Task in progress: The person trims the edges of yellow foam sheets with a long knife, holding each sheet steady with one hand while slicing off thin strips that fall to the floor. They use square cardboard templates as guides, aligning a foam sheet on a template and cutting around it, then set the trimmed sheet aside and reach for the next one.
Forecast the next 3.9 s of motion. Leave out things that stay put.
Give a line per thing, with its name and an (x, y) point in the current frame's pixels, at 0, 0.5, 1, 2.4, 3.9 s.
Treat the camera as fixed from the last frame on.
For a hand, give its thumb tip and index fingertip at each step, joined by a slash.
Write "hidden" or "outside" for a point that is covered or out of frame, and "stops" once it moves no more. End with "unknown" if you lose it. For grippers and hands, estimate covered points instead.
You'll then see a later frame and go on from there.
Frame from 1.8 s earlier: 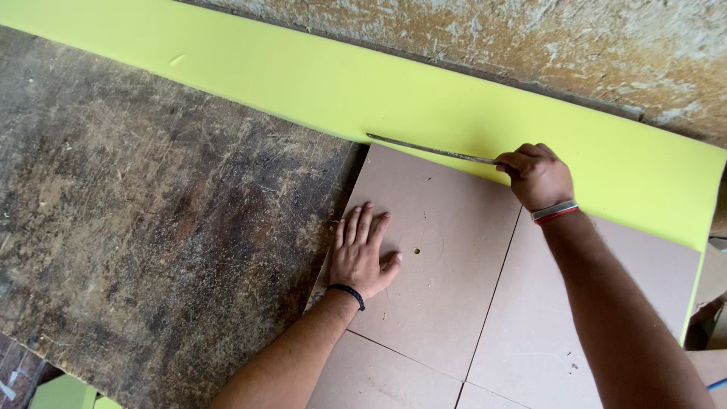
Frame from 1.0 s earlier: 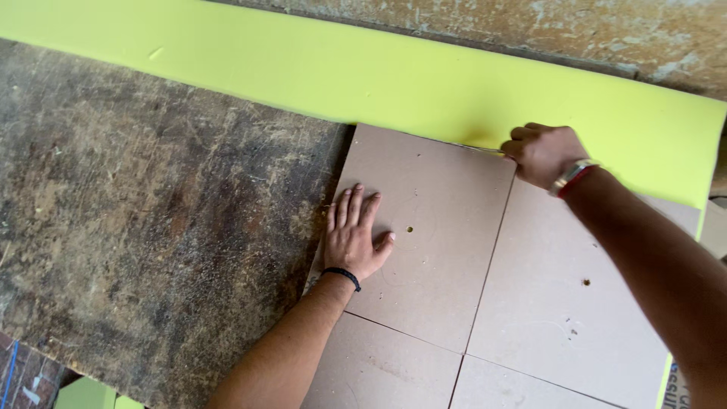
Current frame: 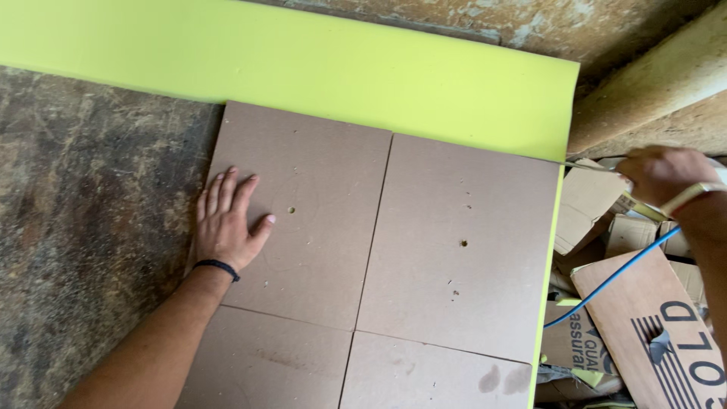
long steel knife blade: (579, 166) (646, 210) (574, 311) (282, 159) (243, 379)
square yellow foam pad with board backing: (267, 366) (266, 364) (254, 389) outside outside
square foam-backed board with corner mark: (292, 210) (295, 203) (305, 199) (1, 177) (1, 177)
rectangular two-board foam panel: (443, 344) (443, 344) (446, 340) (135, 296) (143, 305)
long thin yellow foam strip: (548, 284) (548, 284) (544, 335) (388, 286) (388, 286)
left hand: (269, 217)/(249, 173) (274, 215)/(255, 170) (232, 260)/(203, 245) (201, 309)/(196, 269) (213, 303)/(208, 268)
right hand: (626, 177)/(622, 169) (657, 285)/(657, 286) (536, 367)/(539, 374) (279, 226)/(295, 203) outside/(239, 399)

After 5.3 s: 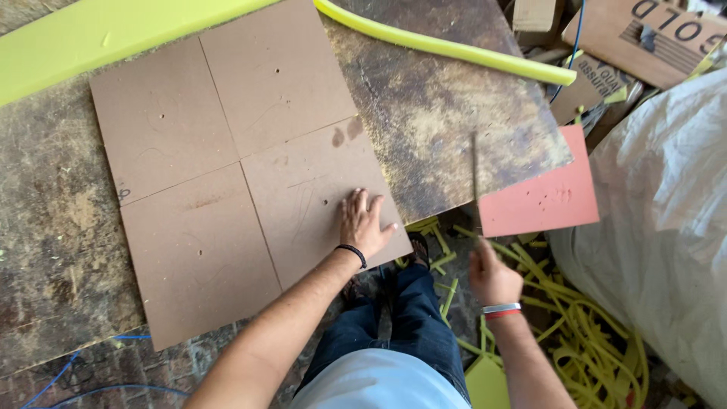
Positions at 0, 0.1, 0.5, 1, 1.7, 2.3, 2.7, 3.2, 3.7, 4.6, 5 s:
long steel knife blade: (475, 184) (446, 175) (413, 95) (345, 90) (222, 157) (233, 138) (277, 112) (244, 78) (220, 43) (291, 155) (356, 268)
square yellow foam pad with board backing: (201, 252) (201, 252) (201, 252) (103, 240) (104, 247) (116, 246) (223, 232) (245, 241) (251, 244) (257, 239) (256, 223)
square foam-backed board with corner mark: (162, 116) (162, 116) (162, 116) (124, 100) (132, 104) (129, 103) (147, 105) (177, 111) (180, 112) (177, 110) (185, 120)
rectangular two-board foam panel: (300, 137) (299, 138) (291, 137) (251, 176) (264, 172) (260, 172) (311, 108) (322, 109) stops
left hand: (395, 225)/(380, 194) (406, 218)/(388, 186) (395, 220)/(383, 184) (309, 285)/(312, 265) (218, 219)/(183, 221) (190, 293)/(201, 304) (363, 242)/(371, 247) (243, 178)/(221, 161) (254, 182)/(232, 167) (254, 178)/(231, 160) (247, 208)/(239, 196)
right hand: (475, 254)/(481, 239) (454, 239)/(461, 225) (448, 123)/(444, 124) (378, 135)/(377, 130) (270, 179)/(262, 168) (280, 169)/(276, 157) (311, 158)/(308, 135) (272, 131)/(268, 103) (255, 93)/(246, 72) (314, 194)/(299, 169) (372, 300)/(362, 273)

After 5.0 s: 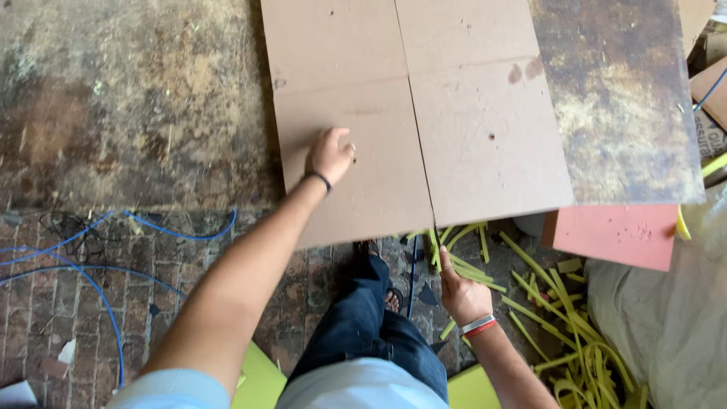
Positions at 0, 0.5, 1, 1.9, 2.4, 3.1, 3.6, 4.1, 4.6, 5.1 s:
long steel knife blade: (437, 241) (458, 263) (270, 145) (212, 84) (303, 180) (303, 130) (361, 117) (331, 141) (380, 211) (403, 306)
square yellow foam pad with board backing: (354, 161) (361, 146) (174, 147) (153, 145) (149, 134) (61, 80) (254, 46) (288, 70) (283, 77) (352, 183)
square foam-backed board with corner mark: (335, 28) (331, 10) (255, 33) (256, 65) stops
left hand: (354, 143)/(348, 128) (330, 206)/(337, 209) (82, 165)/(70, 165) (185, 162)/(155, 140) (161, 161)/(122, 136) (6, 130)/outside (204, 76)/(203, 76) (247, 100)/(242, 99) (262, 110)/(260, 62) (327, 242)/(333, 221)
right hand: (443, 278)/(444, 247) (464, 339)/(477, 312) (305, 200)/(305, 178) (246, 121)/(234, 100) (342, 236)/(329, 206) (328, 197)/(327, 165) (344, 189)/(361, 160) (306, 204)/(327, 181) (330, 263)/(331, 266) (351, 345)/(349, 344)

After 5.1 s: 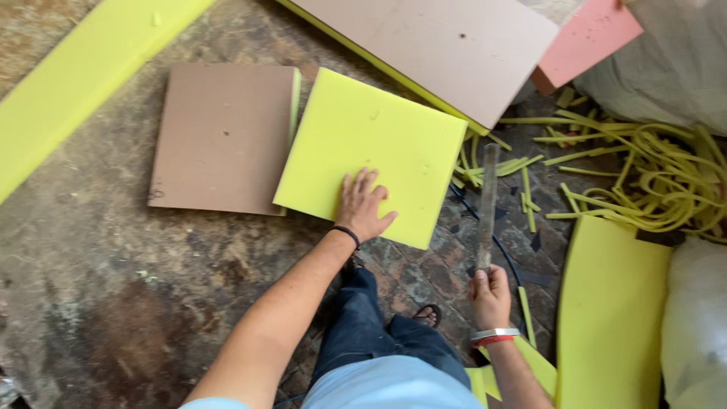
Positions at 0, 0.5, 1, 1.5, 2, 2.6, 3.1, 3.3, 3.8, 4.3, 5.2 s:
long steel knife blade: (487, 207) (500, 123) (548, 62) (461, 150) (447, 161) (441, 151) (406, 230) (414, 192) (393, 239) (477, 151) (453, 162)
square yellow foam pad with board backing: (370, 157) (369, 181) (375, 165) (365, 169) (363, 165) (363, 162) (365, 159) (367, 157) (368, 157) (378, 192) (366, 177)
left hand: (394, 214)/(383, 197) (401, 180)/(389, 143) (413, 161)/(407, 123) (400, 166)/(398, 133) (399, 171)/(392, 134) (399, 168)/(391, 132) (403, 165)/(394, 130) (404, 163)/(395, 129) (408, 161)/(397, 127) (378, 165)/(358, 142) (401, 149)/(389, 112)
right hand: (479, 269)/(477, 271) (473, 171)/(474, 175) (510, 100)/(513, 114) (458, 202)/(447, 208) (440, 199)/(430, 207) (427, 209)/(418, 221) (403, 272)/(395, 282) (404, 260)/(395, 270) (389, 294)/(380, 306) (457, 203)/(447, 212) (442, 213)/(435, 222)

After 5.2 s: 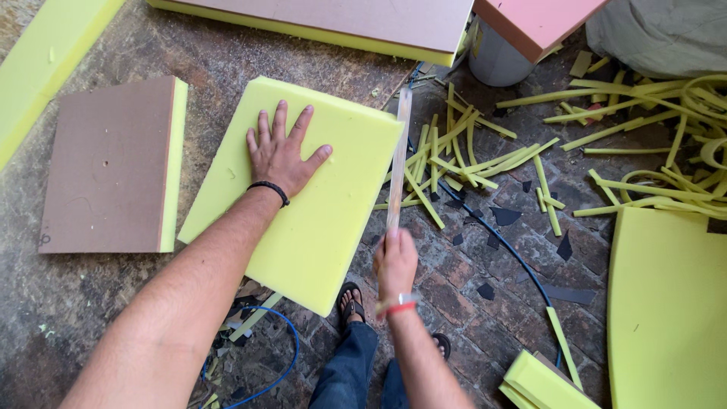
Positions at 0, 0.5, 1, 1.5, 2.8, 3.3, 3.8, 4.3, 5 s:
long steel knife blade: (399, 159) (387, 148) (363, 218) (335, 317) (405, 173) (388, 176) (359, 223) (312, 303) (424, 141)
square yellow foam pad with board backing: (293, 191) (295, 187) (301, 179) (307, 180) (297, 178) (302, 174) (308, 172) (309, 175) (298, 187)
left hand: (328, 151)/(307, 108) (329, 146)/(308, 104) (334, 143)/(312, 102) (339, 139)/(316, 98) (351, 164)/(343, 118) (352, 161)/(345, 117) (358, 159)/(350, 114) (361, 160)/(352, 115) (354, 162)/(358, 125)
right hand: (394, 225)/(385, 238) (380, 241)/(372, 256) (358, 291)/(349, 306) (329, 359)/(318, 374) (385, 232)/(374, 243) (366, 252)/(355, 267) (335, 302)/(323, 315) (294, 358)/(285, 369) (399, 218)/(387, 230)

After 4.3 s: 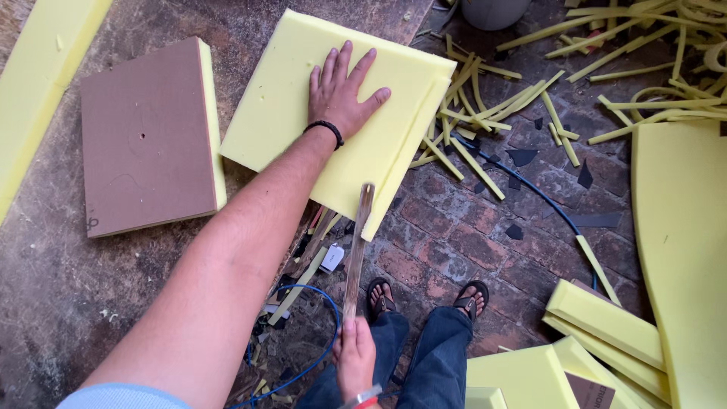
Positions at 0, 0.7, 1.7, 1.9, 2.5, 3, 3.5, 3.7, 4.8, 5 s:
long steel knife blade: (358, 250) (450, 62) (386, 192) (397, 132) (347, 276) (443, 247) (586, 269) (654, 345) outside (617, 287)
square yellow foam pad with board backing: (337, 120) (326, 135) (332, 130) (335, 127) (343, 123) (339, 118) (327, 118) (339, 110) outside outside
left hand: (388, 94)/(372, 51) (382, 97)/(380, 60) (382, 94)/(380, 59) (383, 93)/(380, 57) (392, 87)/(387, 48) (343, 139)/(343, 145) (319, 179)/(332, 175) (360, 186)/(360, 175) (461, 310)/(461, 293) (365, 222)/(367, 219)
right hand: (351, 303)/(344, 315) (435, 147)/(424, 161) (382, 236)/(373, 250) (384, 219)/(375, 233) (340, 319)/(331, 333) (438, 325)/(427, 338) (568, 369)/(550, 379) outside outside (615, 377)/(596, 383)

